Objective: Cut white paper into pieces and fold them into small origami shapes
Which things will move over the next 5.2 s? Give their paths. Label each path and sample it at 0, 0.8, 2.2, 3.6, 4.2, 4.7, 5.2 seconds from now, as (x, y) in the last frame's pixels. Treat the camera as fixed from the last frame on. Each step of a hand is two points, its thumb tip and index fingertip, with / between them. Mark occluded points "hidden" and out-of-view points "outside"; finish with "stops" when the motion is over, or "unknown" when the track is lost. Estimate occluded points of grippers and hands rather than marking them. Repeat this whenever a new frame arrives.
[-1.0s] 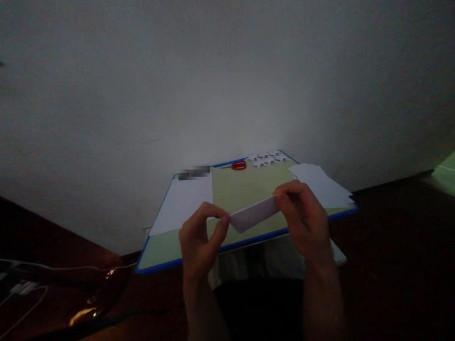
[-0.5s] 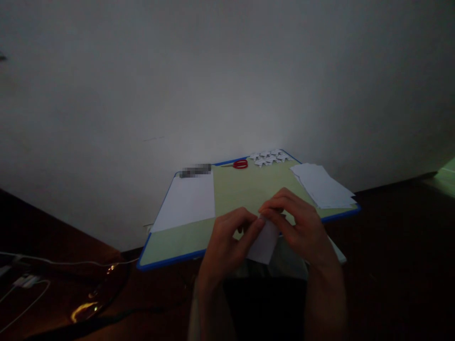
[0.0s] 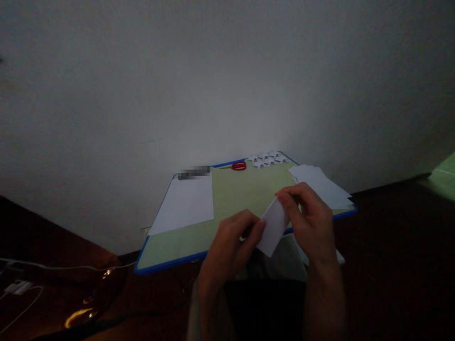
folded white paper: (273, 226) (255, 207) (231, 211) (219, 199) (221, 206) (223, 213) (244, 201)
left hand: (264, 224)/(258, 239) (234, 198)/(234, 211) (200, 205)/(204, 216) (223, 201)/(248, 194) (205, 205)/(233, 195) (181, 206)/(211, 195) (221, 204)/(229, 202)
right hand: (282, 193)/(280, 201) (270, 192)/(269, 192) (288, 181)/(269, 184) (232, 209)/(240, 226) (232, 209)/(236, 229) (239, 213)/(248, 233) (260, 192)/(261, 205)

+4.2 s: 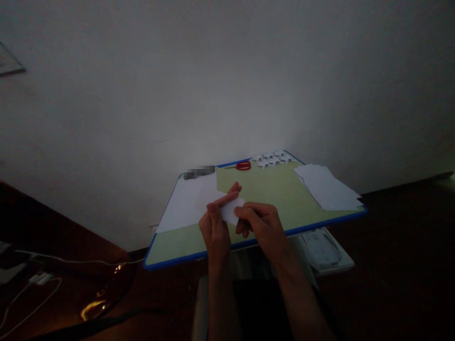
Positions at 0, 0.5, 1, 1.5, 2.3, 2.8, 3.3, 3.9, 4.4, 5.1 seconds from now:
folded white paper: (225, 206) (227, 213) (248, 200) (246, 192) (246, 204) (236, 191) (249, 195) (257, 205) (258, 192) (217, 186)
left hand: (209, 204)/(236, 195) (186, 205)/(215, 194) (225, 203)/(233, 201) (237, 199)/(244, 210) (235, 206)/(240, 226) (225, 202)/(233, 216) (238, 205)/(242, 223) (244, 216)/(249, 236) (254, 211)/(261, 218) (231, 198)/(244, 192)
right hand: (236, 209)/(239, 228) (243, 212)/(251, 232) (263, 191)/(265, 205) (252, 196)/(236, 190) (272, 187)/(249, 198) (285, 184)/(276, 195) (253, 198)/(253, 224) (282, 181)/(284, 209) (260, 191)/(257, 195) (256, 190)/(258, 205)

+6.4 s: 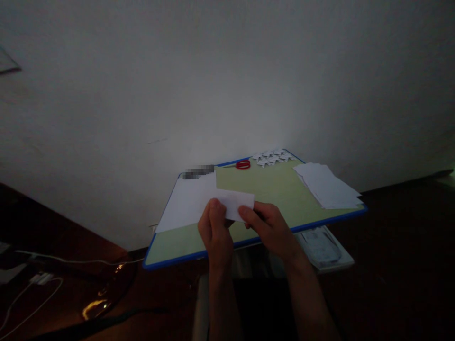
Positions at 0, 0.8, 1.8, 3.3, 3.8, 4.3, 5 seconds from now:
folded white paper: (230, 204) (236, 200) (248, 194) (278, 210) (269, 221) (252, 215) (252, 209)
left hand: (215, 199)/(221, 219) (211, 205)/(217, 226) (249, 210)/(245, 193) (240, 274)/(248, 213) (247, 206)/(243, 221) (242, 203)/(238, 206) (250, 205)/(251, 212)
right hand: (240, 208)/(246, 228) (252, 199)/(259, 214) (247, 211)/(249, 188) (285, 195)/(280, 197) (272, 212)/(266, 222) (265, 195)/(262, 178) (254, 199)/(268, 171)

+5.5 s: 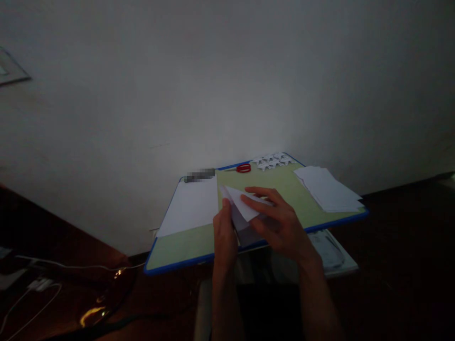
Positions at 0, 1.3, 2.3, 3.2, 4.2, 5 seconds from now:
folded white paper: (244, 212) (249, 212) (263, 224) (263, 224) (263, 230) (263, 231)
left hand: (225, 198)/(241, 200) (244, 204)/(249, 196) (267, 222)/(260, 214) (255, 221)/(251, 208) (249, 215)/(254, 208) (250, 217)/(256, 215)
right hand: (253, 219)/(241, 198) (254, 217)/(248, 196) (271, 204)/(269, 198) (265, 212)/(272, 184) (269, 204)/(284, 190) (273, 200)/(280, 189)

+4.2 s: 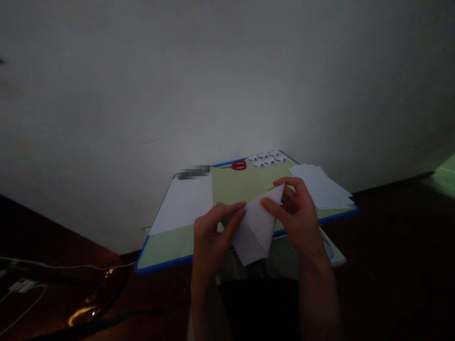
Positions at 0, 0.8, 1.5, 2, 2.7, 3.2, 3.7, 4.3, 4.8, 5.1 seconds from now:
folded white paper: (256, 227) (256, 229) (261, 236) (262, 236) (264, 232) (245, 232) (253, 235) (259, 235) (262, 236) (262, 238)
left hand: (243, 212)/(247, 205) (243, 214)/(249, 212) (247, 219)/(254, 218) (247, 218)/(254, 215) (249, 221)/(257, 219) (233, 219)/(239, 215) (240, 223)/(247, 221) (246, 224)/(253, 224) stops
right hand: (263, 201)/(278, 187) (267, 197)/(274, 186) (283, 188)/(286, 202) (286, 196)/(281, 192) (273, 206)/(280, 208) (308, 185)/(310, 190) (275, 211)/(276, 203) (273, 214)/(277, 216) (277, 198)/(283, 199) (287, 195)/(286, 202)

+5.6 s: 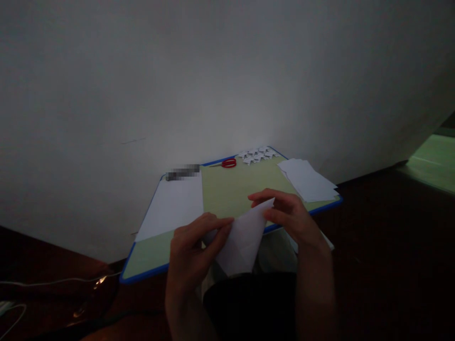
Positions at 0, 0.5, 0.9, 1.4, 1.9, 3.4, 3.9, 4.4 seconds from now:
folded white paper: (241, 240) (247, 235) (247, 235) (241, 212) (239, 209) (256, 222) (256, 232) (240, 214)
left hand: (229, 227)/(235, 226) (233, 223)/(240, 219) (231, 221)/(239, 216) (225, 207)/(222, 200) (221, 206)/(216, 199) (243, 216)/(253, 213) (243, 220)/(255, 218) (223, 208)/(223, 201)
right hand: (260, 214)/(253, 201) (263, 194)/(268, 204) (260, 189)/(263, 199) (244, 194)/(252, 208) (242, 192)/(251, 208) (275, 176)/(275, 203) (278, 174)/(278, 201) (284, 176)/(254, 189)

